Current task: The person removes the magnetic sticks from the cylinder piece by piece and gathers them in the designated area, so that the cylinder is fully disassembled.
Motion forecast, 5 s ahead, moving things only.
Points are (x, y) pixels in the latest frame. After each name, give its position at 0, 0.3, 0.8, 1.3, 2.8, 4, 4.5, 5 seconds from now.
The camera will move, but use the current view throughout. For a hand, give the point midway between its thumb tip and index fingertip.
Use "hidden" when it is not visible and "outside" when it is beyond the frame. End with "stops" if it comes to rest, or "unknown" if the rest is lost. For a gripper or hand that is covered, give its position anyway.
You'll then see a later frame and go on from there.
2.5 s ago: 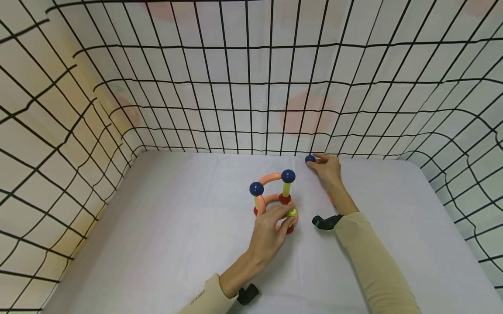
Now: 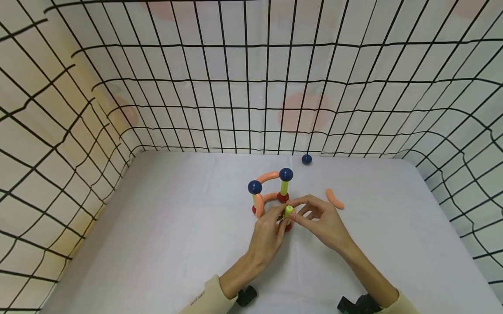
lime green straight stick: (288, 214) (290, 214) (291, 213) (292, 213) (300, 217) (326, 198) (360, 187) (368, 196)
left hand: (294, 212) (294, 213) (293, 218) (290, 224) stops
right hand: (294, 210) (294, 210) (297, 210) (298, 209) (300, 219) (330, 200) (364, 187) (373, 196)

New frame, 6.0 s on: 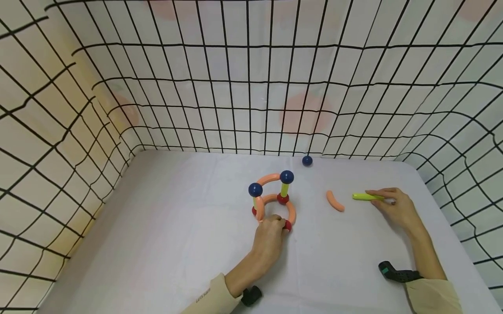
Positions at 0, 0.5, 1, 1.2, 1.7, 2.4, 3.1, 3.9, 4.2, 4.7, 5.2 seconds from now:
peach curved stick: (260, 208) (260, 208) (260, 208) (260, 208) (260, 208) (260, 208) (260, 208) (273, 213) (277, 214) stops
left hand: (291, 228) (290, 229) (291, 228) (296, 228) (254, 185) (260, 201) (260, 209) (264, 215) (265, 217) (261, 212) (262, 192)
right hand: (373, 195) (372, 196) (372, 195) (372, 194) (364, 184) (296, 210) (287, 226) (296, 219) (299, 217) (298, 209) (288, 204)

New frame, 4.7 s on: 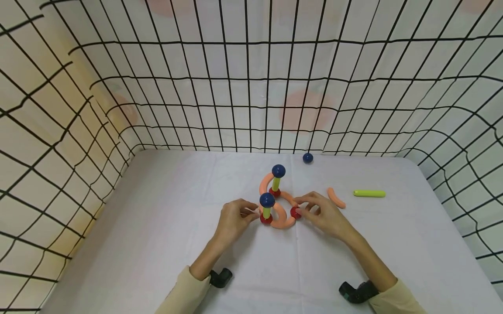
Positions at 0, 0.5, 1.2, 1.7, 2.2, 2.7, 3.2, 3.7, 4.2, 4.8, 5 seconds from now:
peach curved stick: (281, 212) (281, 212) (281, 211) (285, 208) (292, 199) (306, 190) (326, 190) (323, 198) stops
left hand: (262, 210) (263, 190) (274, 203) unknown
right hand: (299, 207) (289, 202) (285, 209) (288, 207) (297, 199) (311, 192) (329, 190) (328, 198) stops

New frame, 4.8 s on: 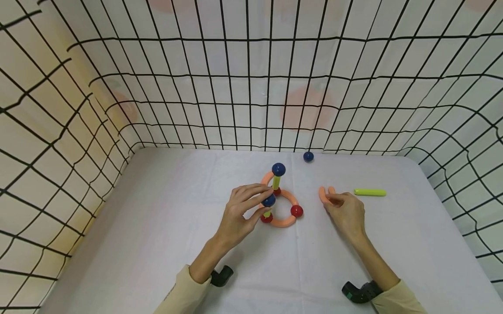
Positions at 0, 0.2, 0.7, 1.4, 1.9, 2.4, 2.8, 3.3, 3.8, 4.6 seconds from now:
peach curved stick: (266, 179) (266, 179) (266, 179) (266, 179) (266, 179) (264, 181) (264, 182) (265, 185) (265, 190) (266, 193)
left hand: (274, 201) (275, 201) (275, 201) (274, 201) (253, 180) (267, 202) (268, 205) (268, 208) (269, 215) (268, 220)
right hand: (329, 198) (330, 198) (331, 199) (312, 200) (304, 206) (300, 208) (299, 209) (300, 202) (299, 197) (296, 195)

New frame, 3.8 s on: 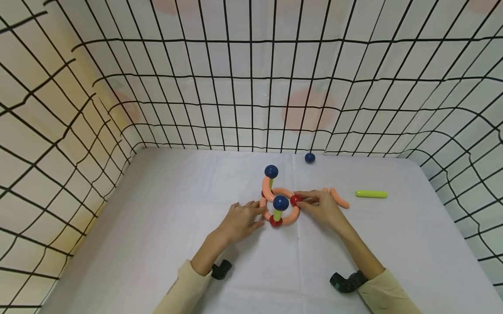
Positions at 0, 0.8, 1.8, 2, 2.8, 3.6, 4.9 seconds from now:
left hand: (270, 216) (269, 220) (271, 190) (280, 198) (281, 203) (279, 203) (276, 202)
right hand: (300, 198) (297, 196) (295, 189) (291, 200) (289, 205) stops

